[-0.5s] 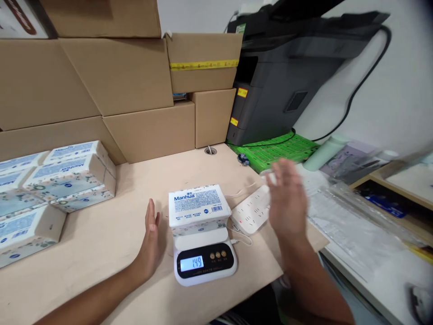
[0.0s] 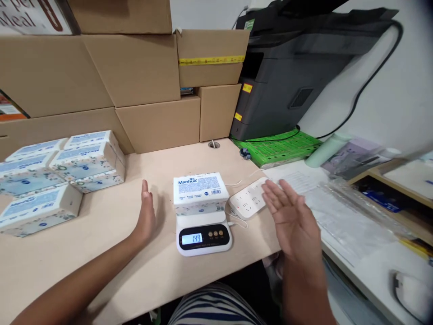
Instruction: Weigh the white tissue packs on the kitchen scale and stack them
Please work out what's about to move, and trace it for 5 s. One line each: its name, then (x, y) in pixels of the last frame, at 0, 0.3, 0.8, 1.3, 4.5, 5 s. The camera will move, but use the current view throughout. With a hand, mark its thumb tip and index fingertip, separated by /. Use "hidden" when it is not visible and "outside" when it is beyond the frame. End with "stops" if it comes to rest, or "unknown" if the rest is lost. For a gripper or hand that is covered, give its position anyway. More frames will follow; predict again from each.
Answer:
white Manhua tissue pack: (200, 193) (200, 193) (200, 193) (200, 140) (204, 142) (204, 142)
white Manhua tissue pack: (39, 210) (39, 210) (39, 210) (39, 210) (198, 195) (202, 195)
left hand: (143, 192)/(142, 178) (153, 197)/(150, 180) (155, 199)/(160, 180) (201, 156)/(173, 126) unknown
right hand: (301, 196)/(280, 181) (283, 193)/(265, 185) (247, 192)/(242, 178) (206, 146)/(219, 117) (224, 197)/(206, 178) (218, 201)/(224, 168)

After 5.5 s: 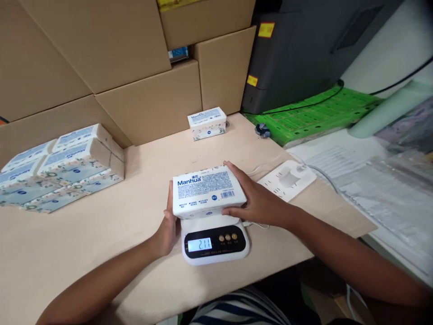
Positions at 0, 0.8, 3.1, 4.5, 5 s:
white Manhua tissue pack: (206, 192) (207, 192) (207, 196) (206, 196) (199, 112)
right hand: (221, 213)/(223, 160) (226, 223)/(258, 147) (378, 205)/(340, 167) (221, 212)/(224, 177) (207, 113)/(203, 97)

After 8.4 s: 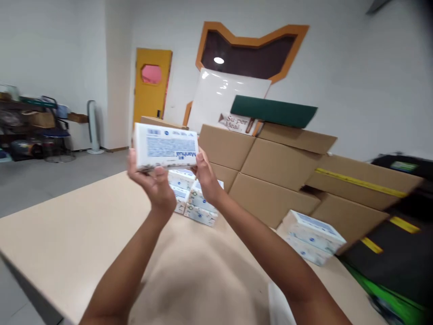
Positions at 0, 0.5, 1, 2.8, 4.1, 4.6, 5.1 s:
white Manhua tissue pack: (166, 148) (360, 268) outside (340, 319) (376, 320) (319, 258) (312, 251)

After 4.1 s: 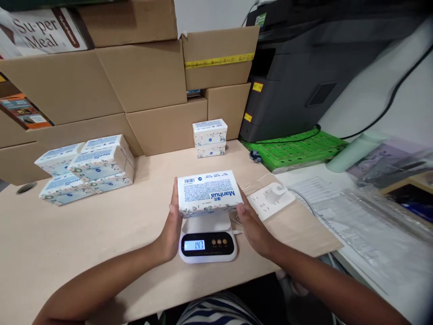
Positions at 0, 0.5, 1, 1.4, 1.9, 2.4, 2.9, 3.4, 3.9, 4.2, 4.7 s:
white Manhua tissue pack: (208, 193) (207, 163) (209, 158) (211, 160) stops
white Manhua tissue pack: (97, 163) (97, 163) (97, 163) (97, 163) (97, 163) (97, 163) (97, 163) (82, 172) (168, 195) (199, 199) (203, 197)
right hand: (236, 201)/(226, 175) (220, 160)/(219, 142) (213, 165)/(208, 154) (211, 169)/(206, 153) (170, 260)/(151, 232) (76, 236)/(87, 210) (75, 216)/(87, 194) (90, 161)/(108, 151) (192, 232)/(200, 183) (222, 210)/(217, 186) (239, 203)/(230, 187)

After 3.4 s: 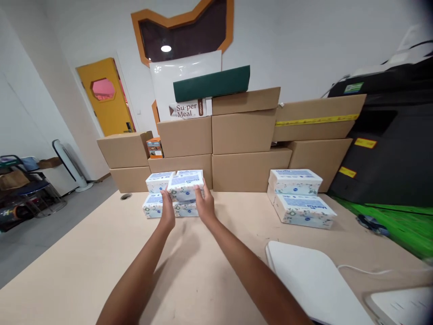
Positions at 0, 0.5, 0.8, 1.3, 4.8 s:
white Manhua tissue pack: (185, 187) (274, 232) (302, 250) (311, 190) (311, 190)
left hand: (159, 185)/(174, 178) (233, 242)/(247, 219) (281, 266)/(274, 234) (267, 256)/(264, 233) (182, 205)/(174, 201)
right hand: (198, 180)/(201, 174) (327, 299)/(323, 232) (364, 285)/(345, 243) (411, 287)/(385, 253) unknown

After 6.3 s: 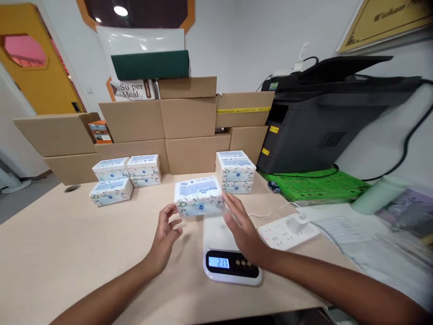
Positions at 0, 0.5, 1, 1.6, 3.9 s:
white Manhua tissue pack: (199, 196) (232, 217) (233, 217) (229, 216) (240, 194)
left hand: (180, 225)/(176, 205) (210, 205)/(218, 203) (204, 205)/(211, 197) (198, 201)/(200, 197) unknown
right hand: (221, 213)/(217, 193) (249, 221)/(247, 193) (243, 232)/(242, 206) (252, 221)/(259, 193) (250, 199)/(243, 191)

